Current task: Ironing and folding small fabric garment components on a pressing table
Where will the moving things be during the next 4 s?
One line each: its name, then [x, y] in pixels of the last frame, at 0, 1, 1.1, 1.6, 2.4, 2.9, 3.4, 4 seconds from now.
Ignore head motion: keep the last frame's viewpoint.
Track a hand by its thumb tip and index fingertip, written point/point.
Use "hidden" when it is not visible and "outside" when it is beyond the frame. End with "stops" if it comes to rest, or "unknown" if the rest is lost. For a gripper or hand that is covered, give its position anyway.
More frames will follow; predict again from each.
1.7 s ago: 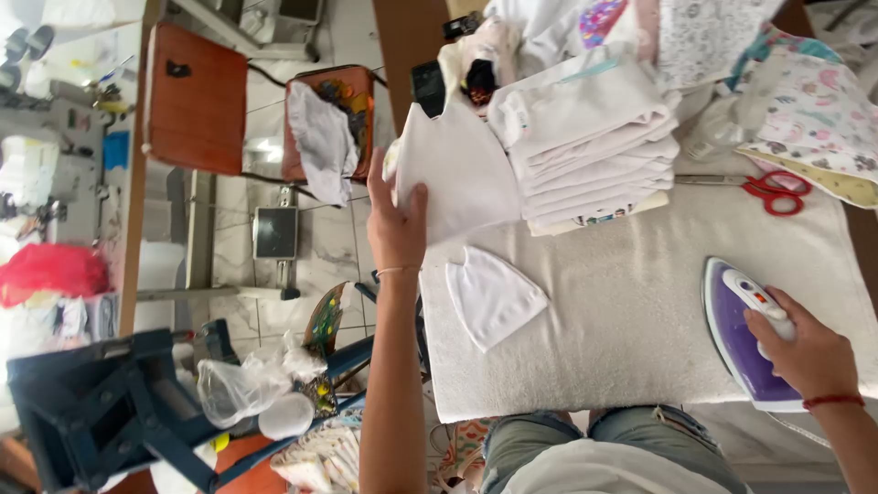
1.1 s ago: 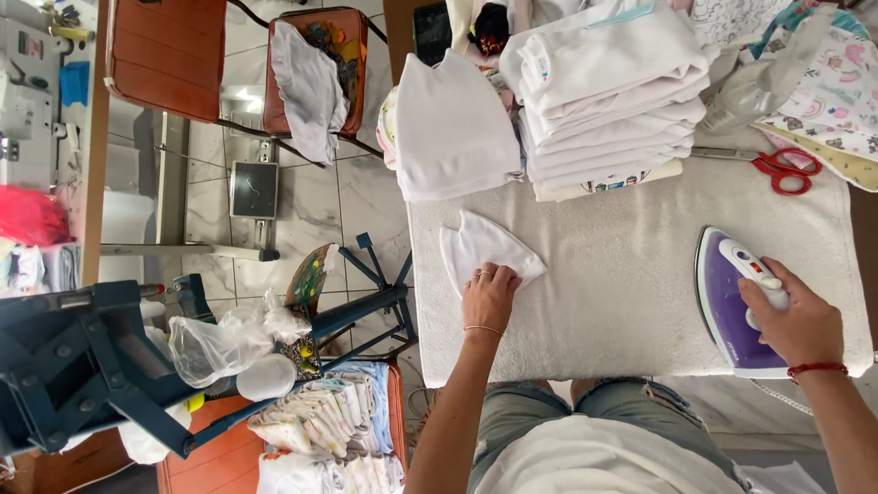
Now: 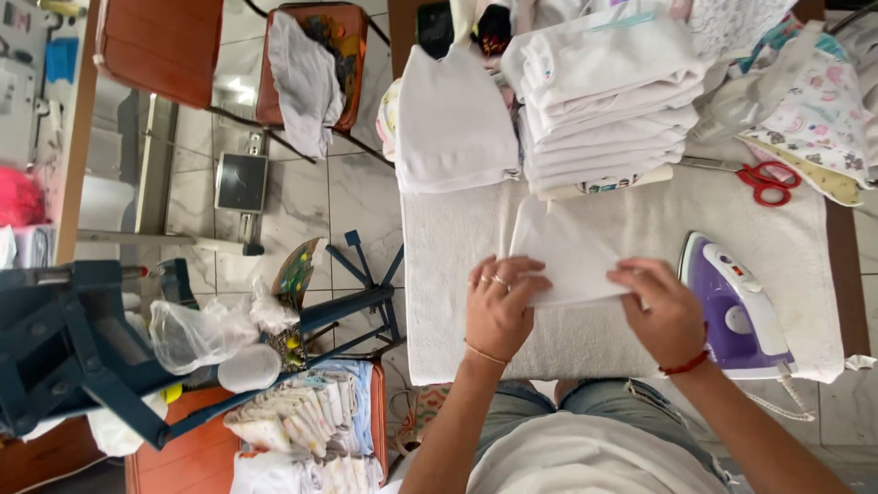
purple and white iron: [731, 307] [619, 305] [588, 292] [579, 296] [585, 313] [555, 332] [617, 325] [758, 314]
white baby hat with two points: [562, 255] [565, 311] stops
left hand: [529, 283]/[547, 287] [521, 284]/[514, 279] [516, 302]/[508, 302] [524, 362]/[520, 365] [455, 338]/[449, 346] [458, 335]/[452, 345] [496, 328]/[493, 333] [555, 302]/[552, 298]
right hand: [623, 285]/[609, 279] [600, 312]/[593, 284] [571, 301]/[563, 279] [570, 303]/[561, 273] [570, 309]/[568, 280] [533, 333]/[545, 301] [605, 313]/[615, 288] [775, 291]/[775, 279]

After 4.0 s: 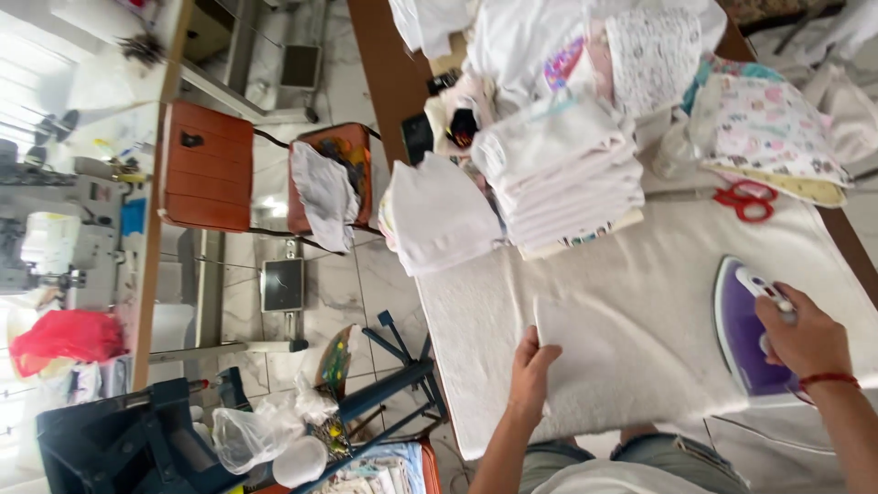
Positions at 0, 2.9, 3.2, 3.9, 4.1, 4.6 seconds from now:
purple and white iron: [757, 329] hidden [736, 292] stops
white baby hat with two points: [583, 354] [434, 206] stops
white baby hat with two points: hidden hidden [592, 331] [585, 326] [600, 381] [578, 383]
left hand: [556, 351]/[553, 347] [528, 293]/[489, 255] [574, 332]/[581, 317] [534, 350]/[531, 347] [550, 361]/[575, 362] [542, 363]/[586, 351]

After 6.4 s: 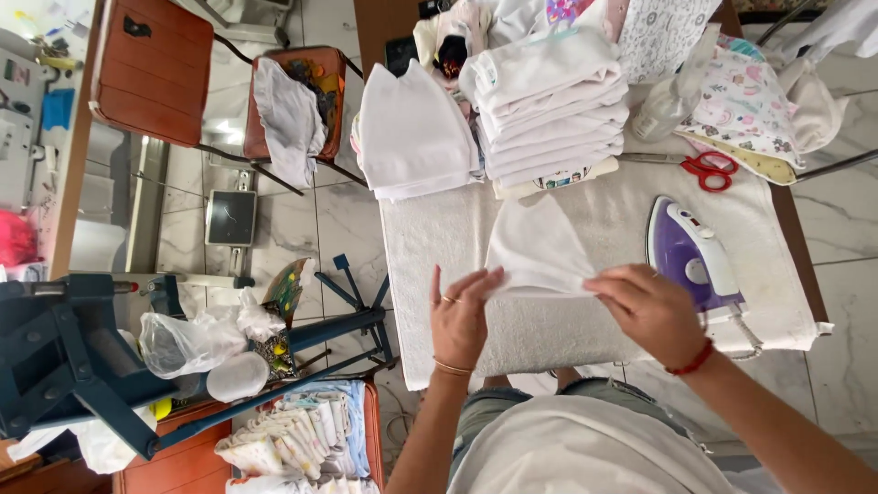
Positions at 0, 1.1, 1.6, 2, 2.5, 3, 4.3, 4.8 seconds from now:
purple and white iron: [693, 258] [693, 258] [693, 258] [688, 261] [536, 262] [568, 295] [555, 316] [668, 288]
white baby hat with two points: [538, 251] [549, 285] [551, 282] [551, 287] [543, 281] [543, 281] [543, 281] [552, 282]
left hand: [490, 287]/[496, 277] [533, 300]/[522, 310] [526, 318]/[519, 295] [518, 322]/[513, 323] [516, 329]/[513, 332] [465, 347]/[461, 350] [462, 338]/[453, 344] [533, 317]/[519, 325]
right hand: [592, 293]/[587, 286] [583, 284]/[596, 282] [607, 282]/[597, 253] [682, 250]/[717, 244] [526, 272]/[543, 259] [561, 310]/[585, 294] [546, 324]/[569, 329] [663, 270]/[668, 289]

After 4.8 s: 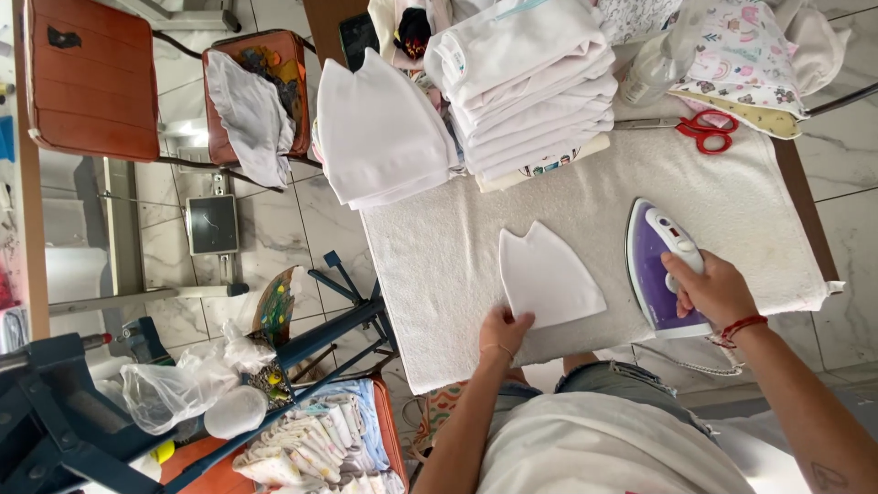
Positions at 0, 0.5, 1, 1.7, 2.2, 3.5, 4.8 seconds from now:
purple and white iron: [668, 270] [661, 268] [536, 271] [538, 302] [534, 295] [547, 289] [670, 307]
white baby hat with two points: [546, 279] [522, 284] [523, 288] [523, 288] [523, 288] [523, 288] [533, 288]
left hand: [530, 316]/[517, 325] [549, 357]/[553, 326] [481, 341]/[477, 336] [458, 352]/[448, 351] [456, 350]/[445, 346] [457, 347]/[446, 344] [490, 303]/[483, 297]
right hand: [662, 258]/[668, 276] [656, 257]/[663, 280] [516, 282]/[552, 281] [519, 316]/[552, 315] [516, 311]/[546, 307] [535, 304]/[567, 300] [656, 321]/[684, 292]

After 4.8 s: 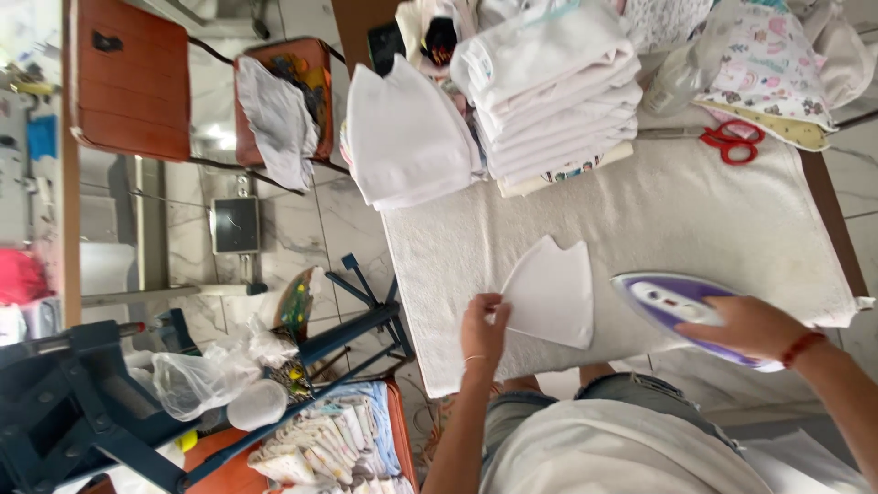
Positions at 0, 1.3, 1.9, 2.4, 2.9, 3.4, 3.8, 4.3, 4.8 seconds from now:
purple and white iron: [690, 317] [697, 256] [705, 251] stops
white baby hat with two points: [550, 292] [408, 136] stops
bundle of patterned and white fabric rectangles: [667, 22] [667, 22] [667, 22] [665, 20] [671, 19] [673, 23] [672, 6] [597, 243] [558, 292]
left hand: [507, 306]/[500, 300] [477, 263]/[468, 259] [504, 282]/[463, 246] [503, 287]/[467, 254] [507, 280]/[467, 247] [501, 281]/[494, 272] [511, 317]/[505, 310] [568, 279]/[565, 226] [528, 315]/[493, 261]
right hand: [675, 330]/[705, 302] [698, 245]/[742, 227] outside outside outside outside outside [605, 324]/[602, 312] [572, 295]/[571, 281]

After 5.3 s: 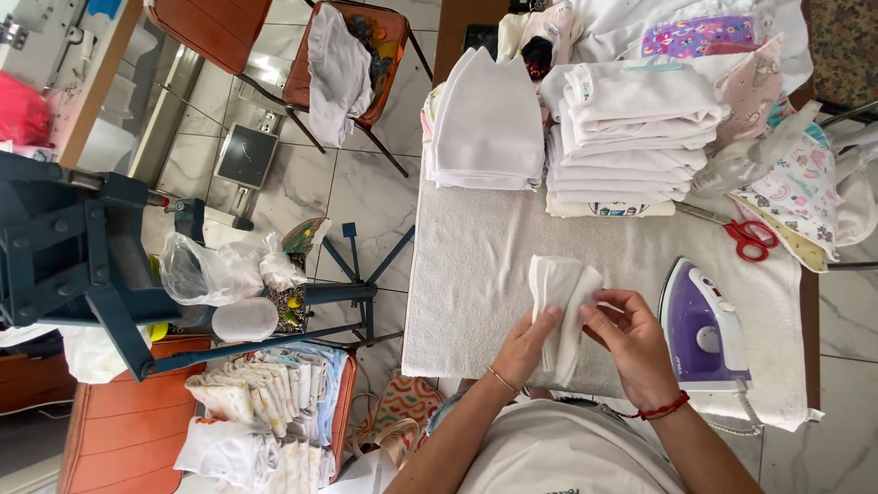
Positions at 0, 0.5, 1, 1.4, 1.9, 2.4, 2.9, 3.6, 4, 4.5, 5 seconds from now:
purple and white iron: [704, 328] [704, 328] [704, 328] [704, 328] [704, 328] [704, 328] [685, 320] [564, 383] [525, 349] [554, 338] [683, 363]
bundle of patterned and white fabric rectangles: [562, 313] [583, 294] [557, 327] [508, 253] stops
single white fabric rectangle: hidden hidden hidden hidden hidden [537, 319] [530, 336] [502, 322] [502, 322] [502, 322] [536, 327]
left hand: [555, 309]/[570, 312] [573, 329]/[573, 306] [499, 297]/[504, 290] [453, 237]/[443, 230] [462, 227]/[451, 227] [469, 343]/[481, 353] [487, 324]/[476, 319] [465, 359]/[458, 359] [456, 359]/[453, 362] [447, 348]/[446, 346] [560, 353]/[553, 320]
right hand: [585, 311]/[595, 298] [578, 309]/[596, 295] [604, 313]/[608, 293] [562, 236]/[561, 224] [556, 234]/[552, 230] [621, 385]/[605, 368] [673, 308]/[694, 288] [552, 403]/[537, 371] [510, 361]/[506, 329] [543, 345]/[545, 309] [675, 348]/[690, 325]

